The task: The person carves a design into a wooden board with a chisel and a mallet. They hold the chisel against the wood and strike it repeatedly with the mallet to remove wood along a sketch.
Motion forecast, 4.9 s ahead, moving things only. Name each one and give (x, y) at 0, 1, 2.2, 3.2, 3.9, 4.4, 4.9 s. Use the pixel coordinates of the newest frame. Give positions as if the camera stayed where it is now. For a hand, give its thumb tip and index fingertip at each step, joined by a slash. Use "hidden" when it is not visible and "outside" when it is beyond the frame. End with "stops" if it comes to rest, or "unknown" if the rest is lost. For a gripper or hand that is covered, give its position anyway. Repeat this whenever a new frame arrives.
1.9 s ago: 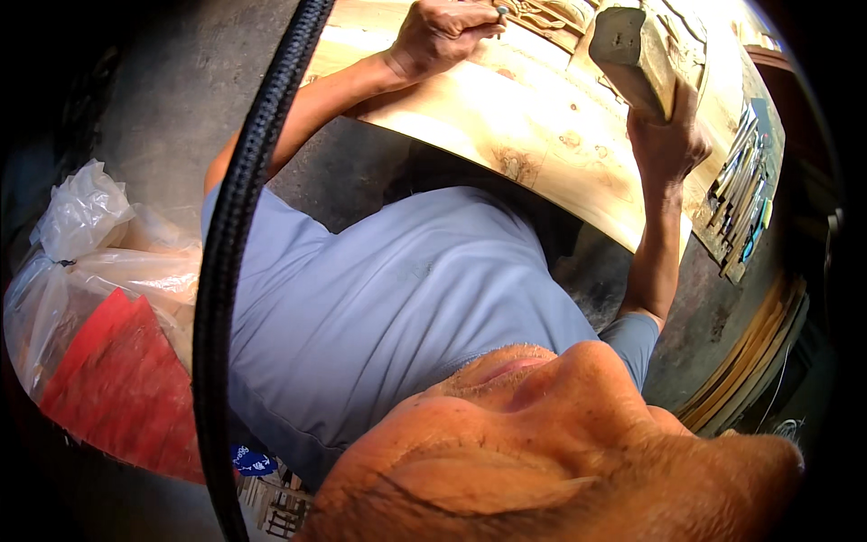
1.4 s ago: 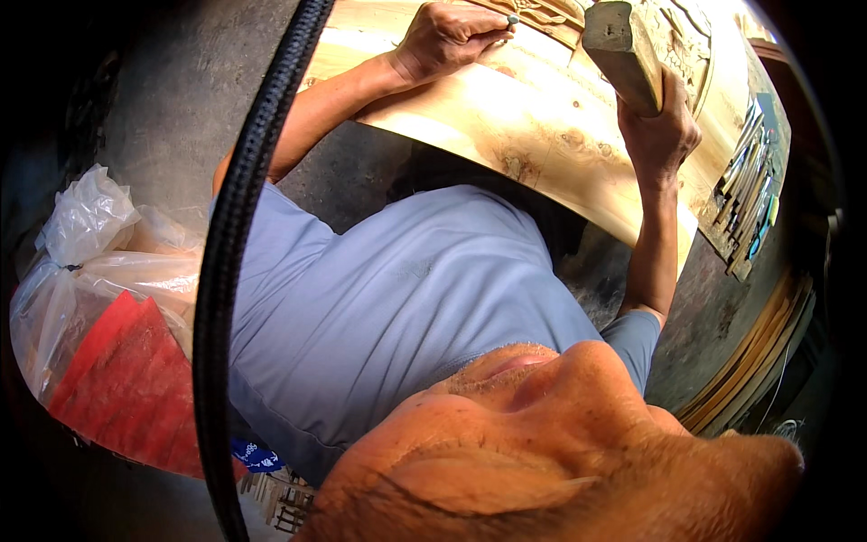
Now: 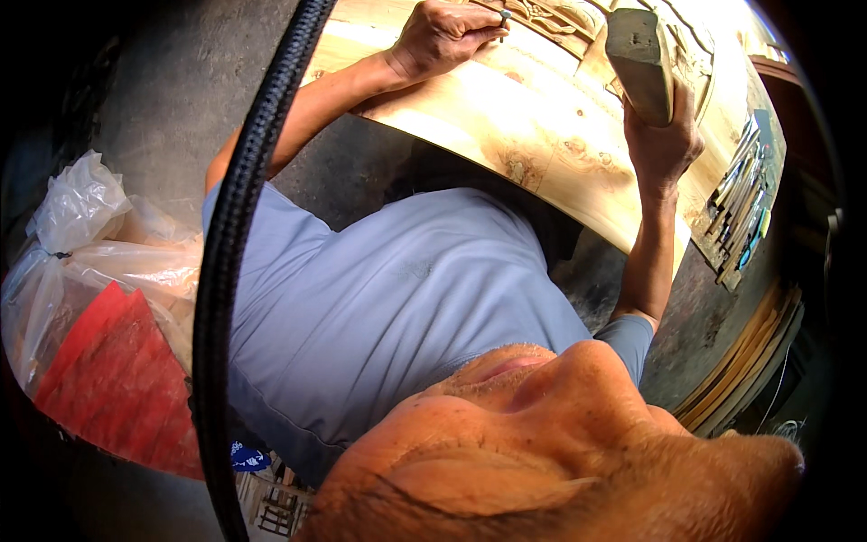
wooden mallet: (646, 76) (712, 146) (606, 60) (613, 39) (596, 38) (583, 37) (592, 17)
slim metal chisel: (504, 22) (525, 32) (492, 20) (463, 5) (474, 14) (481, 21) (481, 23)
left hand: (494, 36)/(491, 32) (512, 32)/(522, 26) (483, 36)/(477, 28) (457, 25)/(455, 20) (466, 31)/(456, 27) (473, 25)/(477, 18) (470, 30)/(466, 24)
right hand: (626, 80)/(660, 75) (638, 72)/(669, 71) (604, 77)/(625, 57) (600, 55)/(630, 36) (570, 52)/(604, 32) (579, 47)/(615, 22) (599, 28)/(613, 17)

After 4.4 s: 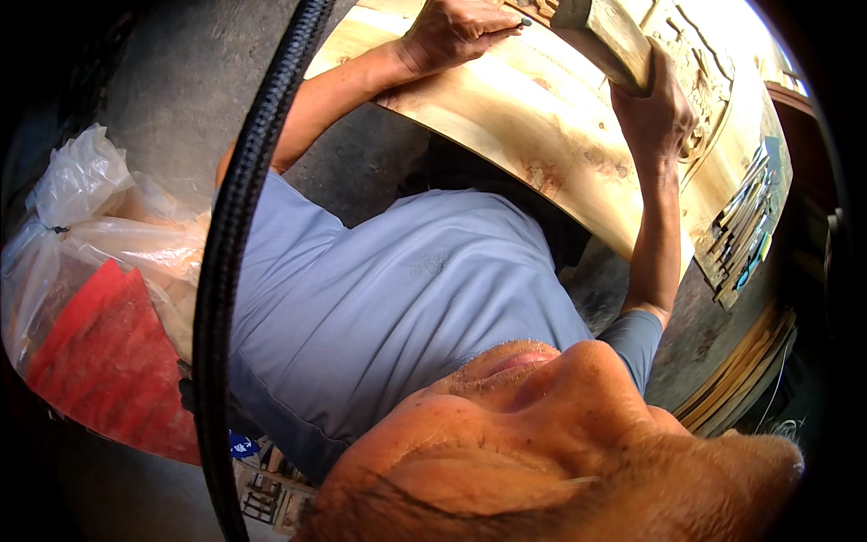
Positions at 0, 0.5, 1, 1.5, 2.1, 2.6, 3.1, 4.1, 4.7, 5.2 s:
wooden mallet: (618, 51) (627, 34) (620, 45) (615, 45) (581, 42) (619, 40) (608, 34) (576, 25) (614, 31) (658, 36)
slim metal chisel: (522, 24) (521, 26) (506, 14) (511, 14) (506, 27) (489, 3) (493, 5) (502, 14) outside outside
left hand: (513, 28)/(518, 21) (510, 32)/(507, 25) (498, 23)/(497, 13) (503, 24)/(501, 13) (502, 26)/(500, 23) (488, 18)/(485, 5) (487, 17)/(484, 7) (484, 23)/(480, 15) (485, 8)/outside outside
right hand: (612, 61)/(649, 41) (633, 45)/(648, 36) (609, 59)/(644, 36) (605, 58)/(637, 35) (615, 36)/(628, 26) (617, 59)/(645, 32) (606, 51)/(632, 25) (600, 20)/(610, 11) (631, 51)/(636, 26) (637, 43)/(671, 32)

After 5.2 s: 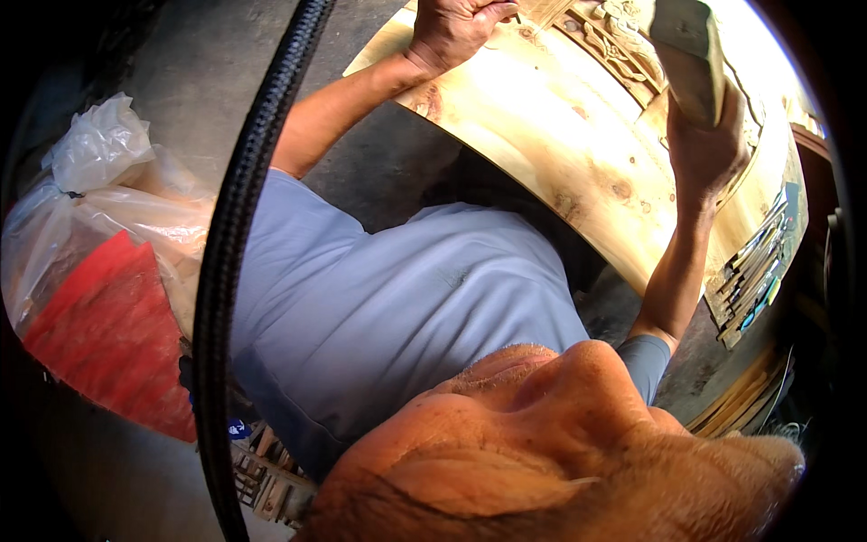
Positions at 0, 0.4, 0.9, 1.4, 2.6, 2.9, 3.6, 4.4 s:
wooden mallet: (695, 75) (740, 100) (701, 76) (688, 74) (711, 58) (677, 32) (670, 38) (707, 11)
left hand: (516, 4)/(516, 2) (523, 11)/(518, 8) (532, 29)/(526, 17) (527, 24)/(525, 20) (524, 35)/(521, 21) (527, 30)/(520, 22) (523, 18)/(522, 10) (528, 21)/(525, 14)
right hand: (672, 79)/(708, 73) (687, 81)/(732, 83) (665, 71)/(704, 66) (658, 72)/(692, 65) (639, 37)/(664, 22) (669, 43)/(692, 33) (655, 48)/(687, 30) (647, 6)/outside

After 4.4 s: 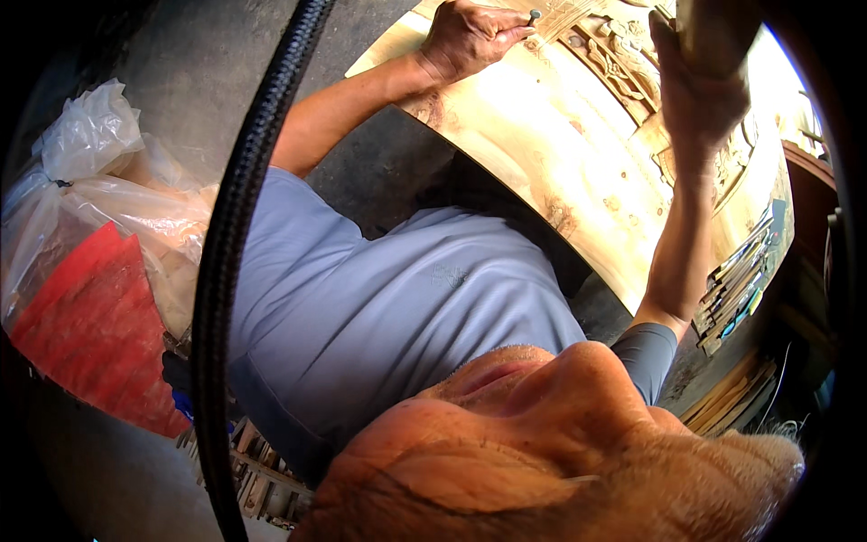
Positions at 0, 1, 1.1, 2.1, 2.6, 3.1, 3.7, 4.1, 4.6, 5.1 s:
wooden mallet: (713, 38) (669, 50) (668, 51) (647, 38) (690, 40) (627, 33) (698, 58) (618, 187) (603, 190) (603, 190)
slim metal chisel: (532, 20) (534, 8) (535, 9) (537, 11) (540, 14) (546, 17) (548, 15) (529, 1) (658, 158) (779, 247)
left hand: (528, 31)/(525, 25) (535, 16)/(533, 14) (535, 17)/(533, 14) (538, 24)/(531, 17) (535, 28)/(533, 14) (536, 31)/(536, 18) (550, 24)/(545, 17) (542, 11)/(545, 9) (653, 143)/(663, 139) (677, 96)/(700, 80)
right hand: (652, 28)/(672, 13) (637, 61)/(674, 40) (636, 61)/(673, 39) (628, 43)/(667, 18) (646, 27)/(697, 21) (637, 40)/(649, 15) (691, 82)/(712, 75) (611, 195)/(643, 169) (653, 176)/(668, 176) (781, 257)/(779, 254)

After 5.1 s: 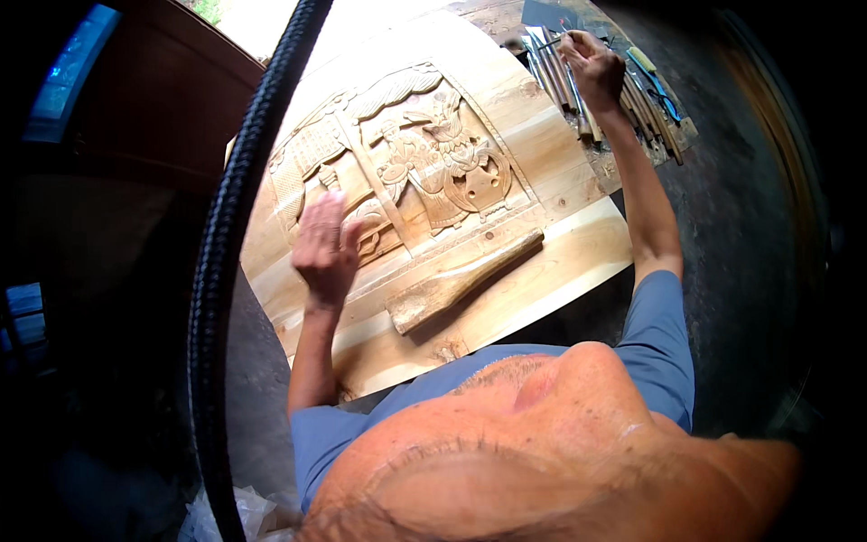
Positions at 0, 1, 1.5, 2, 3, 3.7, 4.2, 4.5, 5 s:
wooden mallet: (461, 282) (461, 282) (461, 282) (461, 282) (369, 124) (279, 107) (265, 138) (266, 138) (250, 140)
thin dark steel chisel: hidden (515, 51) (368, 232) (254, 223) (252, 167) (257, 166) hidden hidden hidden
left hand: (362, 216)/(342, 193) (284, 245)/(272, 234) (369, 250)/(353, 234) (268, 234)/(267, 222) (255, 168)/(253, 167) (261, 168)/(255, 165) (253, 168)/(254, 174) (257, 168)/(257, 172) (260, 166)/(257, 167)
right hand: (563, 40)/(563, 40) (511, 39)/(520, 39) (372, 234)/(373, 229) (417, 285)/(401, 250) (344, 143)/(345, 131) (287, 124)/(269, 96) (270, 131)/(239, 121) (270, 126)/(244, 122) (231, 133)/(211, 132)

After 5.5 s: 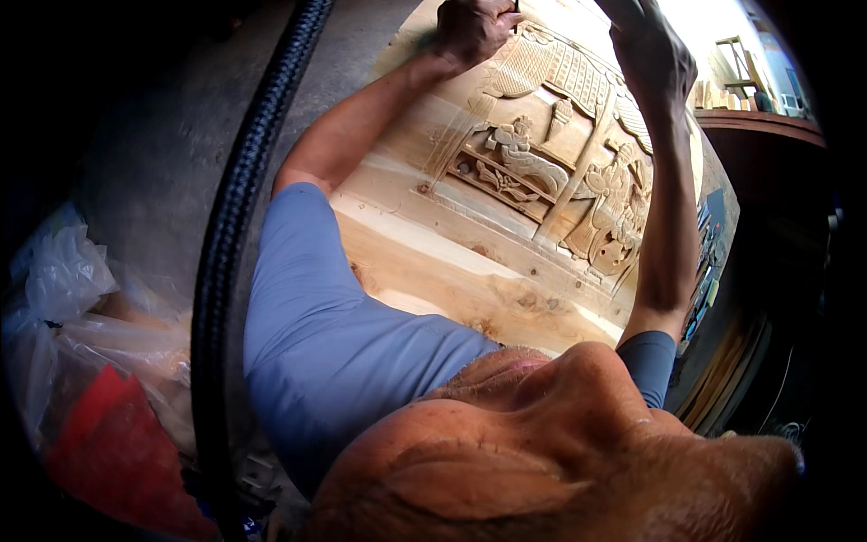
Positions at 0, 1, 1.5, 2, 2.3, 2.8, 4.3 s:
wooden mallet: (623, 14) (608, 43) (634, 25) (630, 25) (616, 45) (611, 43) (627, 92)
left hand: (517, 17)/(505, 14) (513, 23)/(513, 15) (517, 25)/(516, 15) (515, 20)/(515, 10) (509, 25)/(507, 25) (512, 31)/(509, 22) (503, 40)/(501, 34)
right hand: (631, 29)/outside (595, 63)/(618, 46) (612, 32)/(642, 14) (641, 41)/(655, 11) (611, 60)/(635, 28) (607, 60)/(630, 28) (598, 102)/(598, 88)

